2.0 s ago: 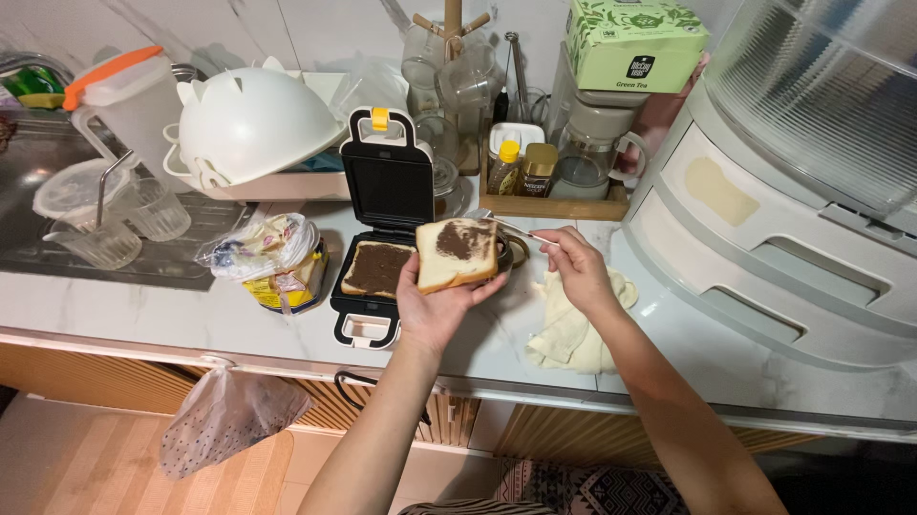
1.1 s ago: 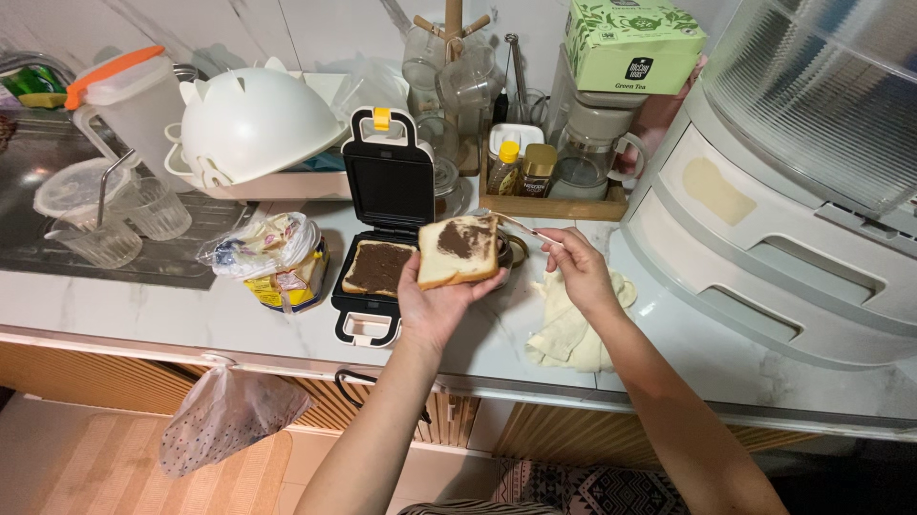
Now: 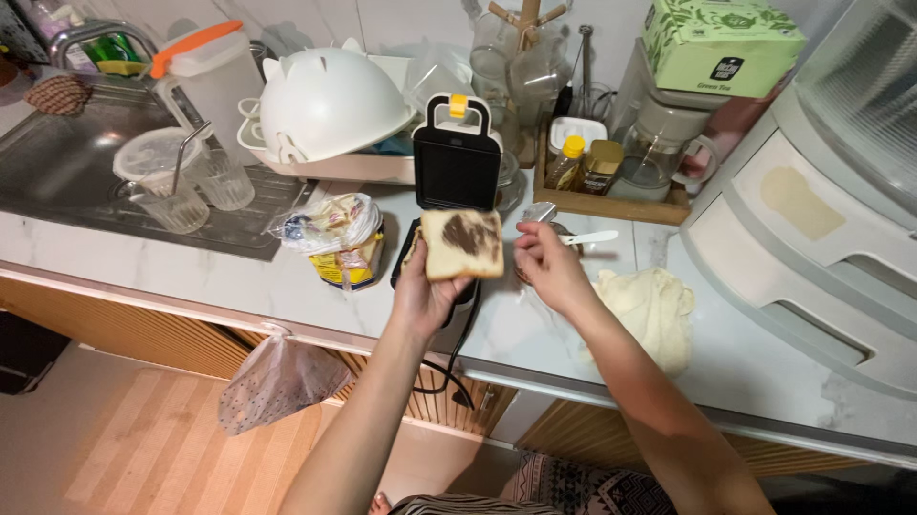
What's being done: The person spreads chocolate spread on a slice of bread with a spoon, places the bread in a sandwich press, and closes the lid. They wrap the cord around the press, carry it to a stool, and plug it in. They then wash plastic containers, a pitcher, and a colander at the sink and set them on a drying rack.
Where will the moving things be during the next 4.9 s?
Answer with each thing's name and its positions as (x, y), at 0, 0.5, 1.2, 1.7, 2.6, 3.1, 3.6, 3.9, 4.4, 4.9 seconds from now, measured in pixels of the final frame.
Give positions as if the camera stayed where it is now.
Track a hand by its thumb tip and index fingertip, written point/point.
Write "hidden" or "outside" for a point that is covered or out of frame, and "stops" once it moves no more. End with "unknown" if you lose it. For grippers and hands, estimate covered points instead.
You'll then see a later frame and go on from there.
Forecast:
bread slice with chocolate spread: (463, 245) (446, 199) (444, 222) (440, 250) (442, 255) (442, 255) hidden hidden hidden hidden
white sandwich press with black cord: (450, 222) (450, 222) (450, 222) (450, 222) (442, 231) (438, 232) (434, 251) (442, 251) (451, 255) (453, 257)
left hand: (418, 242)/(445, 230) (405, 203)/(423, 196) (400, 219)/(410, 210) (419, 253)/(417, 238) (436, 229)/(438, 211) (428, 215)/(429, 201) (391, 271)/(394, 267) (416, 289)/(396, 287) (419, 293)/(419, 312) (419, 294)/(421, 313)
right hand: (518, 252)/(518, 225) (488, 221)/(492, 207) (477, 227)/(475, 217) (463, 282)/(458, 269) (473, 150)/(504, 108) (465, 167)/(459, 136) (415, 315)/(418, 307) (414, 326)/(423, 320) (426, 339)/(429, 316) (427, 333)/(431, 322)

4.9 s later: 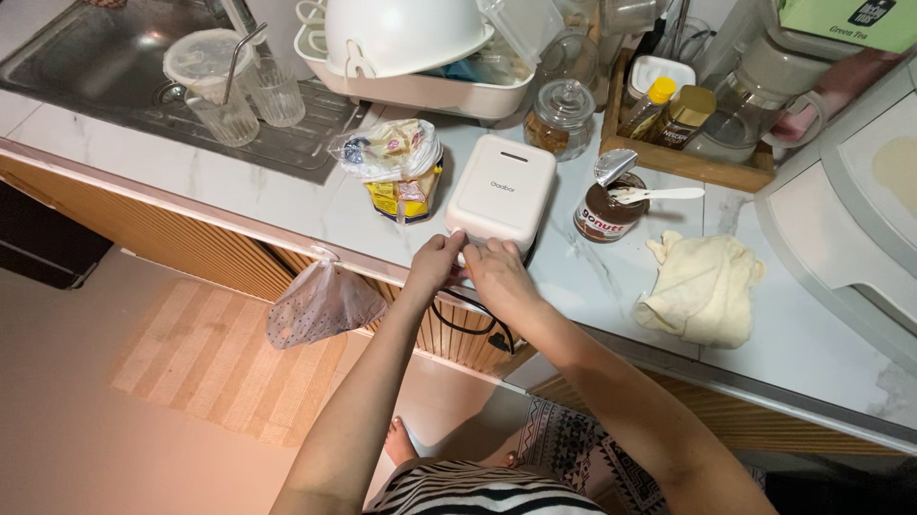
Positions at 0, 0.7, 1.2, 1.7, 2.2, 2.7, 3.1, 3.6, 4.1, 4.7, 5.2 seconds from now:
white plastic spoon: (656, 195) (656, 195) (656, 195) (656, 195) (656, 195) (656, 195) (656, 195) (656, 195) (656, 195) (697, 181) (669, 146)
white sandwich press with black cord: (502, 196) (493, 195) (493, 192) (488, 192) (483, 200) (478, 208) stops
left hand: (459, 232)/(459, 252) (451, 229)/(442, 242) (452, 227)/(445, 243) (460, 242)/(438, 232) (460, 250)/(433, 220) (525, 259)/(518, 210) (505, 218)/(505, 200) (460, 220)/(443, 172) (560, 239)/(562, 186) (609, 199)/(572, 156) (653, 193)/(637, 172)
right hand: (465, 271)/(470, 260) (491, 291)/(525, 263) (490, 322)/(497, 282) (522, 274)/(532, 255) (537, 254)/(542, 217) (555, 220)/(557, 196) (544, 150)/(536, 152) (524, 212)/(534, 191) (662, 186)/(705, 172) (733, 175)/(726, 188) (681, 175)/(674, 182)

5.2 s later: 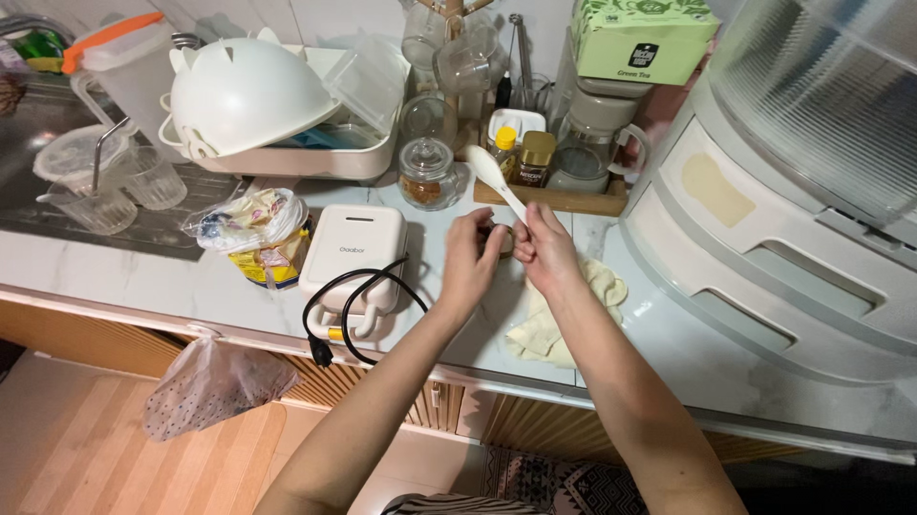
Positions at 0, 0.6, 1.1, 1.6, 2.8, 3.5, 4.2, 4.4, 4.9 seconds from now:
white plastic spoon: (500, 185) (407, 187) (429, 197) (424, 202) (439, 210) (440, 213) (338, 162) (208, 151) (140, 195)
chocolate spread jar: (494, 240) (475, 254) (475, 254) (473, 254) (476, 255) (485, 248) (497, 216) stops
brown jar lid: (501, 241) (501, 242) (511, 195) (476, 222) (476, 237) (486, 231) (495, 202) stops
left hand: (502, 227)/(488, 210) (443, 212)/(444, 208) (436, 230)/(441, 232) (441, 233)/(438, 242) (487, 265)/(452, 233) (474, 268)/(449, 226) (333, 202)/(351, 210) (223, 197)/(235, 193) (150, 218)/(159, 220)
right hand: (532, 207)/(528, 214) (510, 265)/(494, 220) (502, 177)/(521, 174) (468, 231)/(485, 203) (485, 262)/(469, 218) (487, 257)/(491, 211) (358, 199)/(361, 191) (251, 215)/(253, 203) (165, 215)/(172, 213)

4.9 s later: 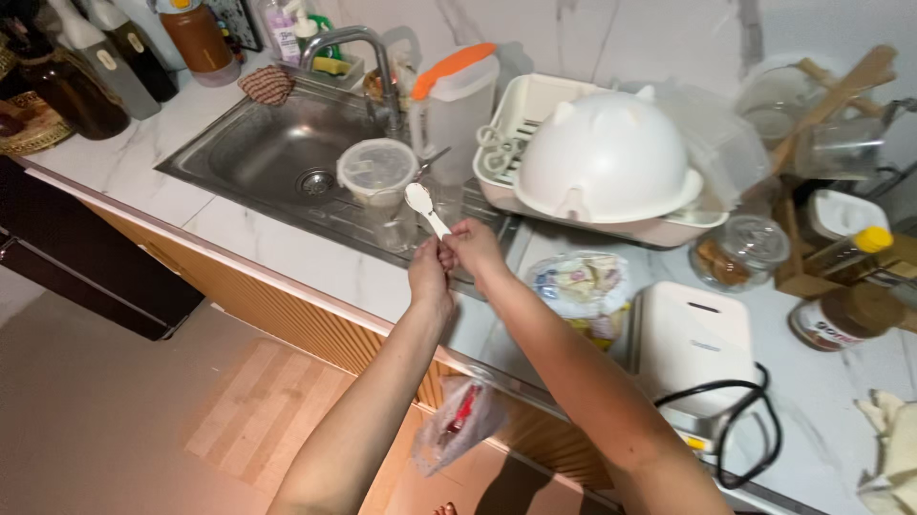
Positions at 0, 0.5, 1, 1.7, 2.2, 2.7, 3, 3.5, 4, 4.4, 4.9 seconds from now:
yellow and white bread bag: (585, 296) (585, 296) (565, 285) (622, 305) (647, 294) (656, 331) (680, 350) (808, 386) (821, 346) (814, 338) (807, 355)
left hand: (431, 238)/(439, 241) (455, 240)/(462, 237) (554, 259)/(542, 250) (692, 184)/(686, 170) (630, 292)/(588, 229) (648, 272)/(656, 243) (713, 308)/(709, 289) (864, 343)/(871, 331) (867, 267)/(843, 277) (770, 273)/(836, 191) (780, 287)/(768, 241)
right hand: (445, 237)/(448, 235) (435, 213)/(434, 206) (586, 317)/(588, 252) (622, 241)/(624, 204) (671, 228)/(667, 195) (816, 254)/(897, 197) (743, 280)/(755, 240) (778, 234)/(765, 241) (823, 295)/(841, 256) (805, 286)/(820, 265) (838, 308)/(822, 284)

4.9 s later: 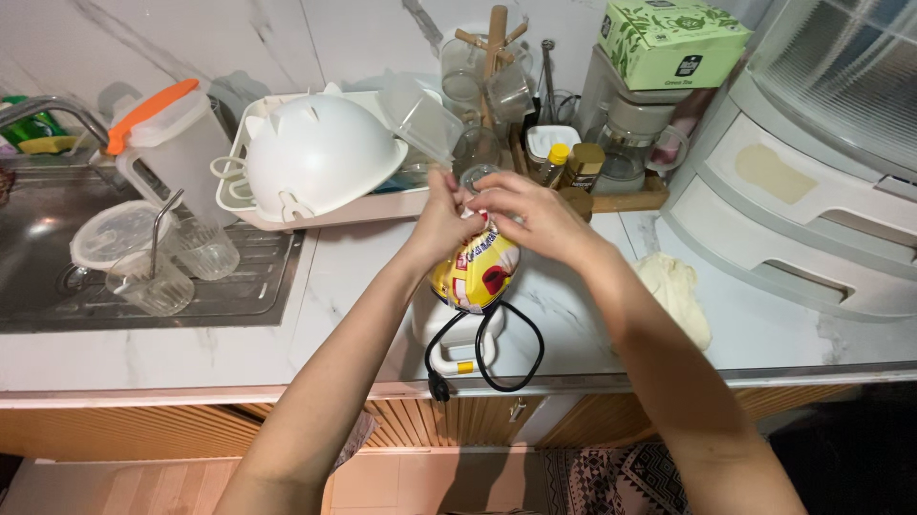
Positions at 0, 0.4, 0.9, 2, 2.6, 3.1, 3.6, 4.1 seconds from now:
white sandwich press with black cord: (458, 308) (458, 308) (458, 308) (458, 308) (458, 308) (456, 282) (419, 298) (197, 414)
yellow and white bread bag: (476, 265) (503, 267) (592, 258) (591, 161) (606, 166) (606, 166) (606, 166) hidden
left hand: (482, 218)/(459, 186) (520, 222)/(500, 192) (598, 206)/(580, 177) (549, 218)/(540, 180) (527, 225)/(516, 198) (420, 289)/(403, 301) (388, 315)/(382, 319) (168, 444)/(181, 441)
right hand: (500, 220)/(479, 206) (520, 216)/(516, 199) (587, 193)/(585, 181) (608, 146)/(619, 138) (550, 228)/(554, 209) (489, 304)/(493, 262) (449, 295)/(467, 268) (243, 410)/(254, 348)

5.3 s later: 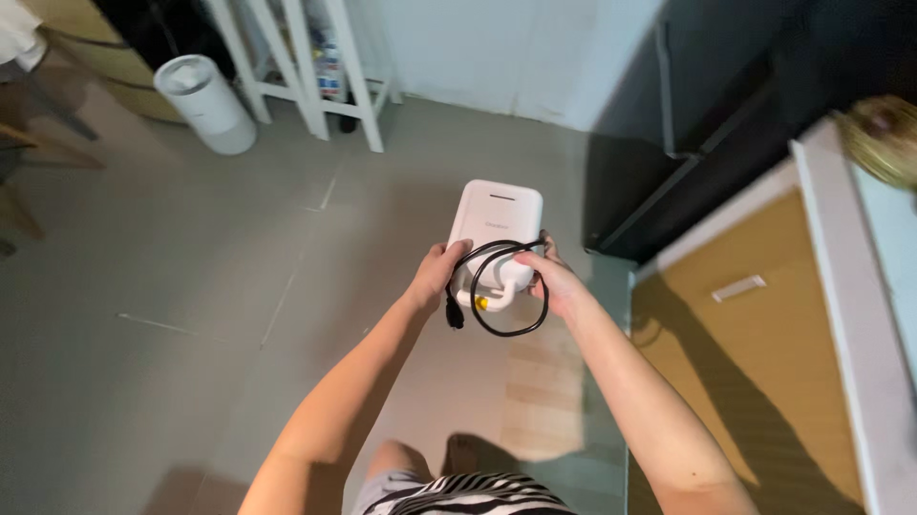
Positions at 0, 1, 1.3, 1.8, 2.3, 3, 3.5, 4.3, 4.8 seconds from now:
white sandwich press with black cord: (494, 237) (302, 72) (280, 21) outside outside outside outside outside outside
left hand: (467, 242)/(461, 248) (314, 113)/(326, 121) (296, 67)/(307, 80) (275, 23)/(286, 36) (291, 3)/(299, 18) outside/(283, 5) outside outside outside
right hand: (520, 257)/(537, 229) (346, 100)/(365, 90) (323, 48)/(343, 46) outside outside outside outside outside outside

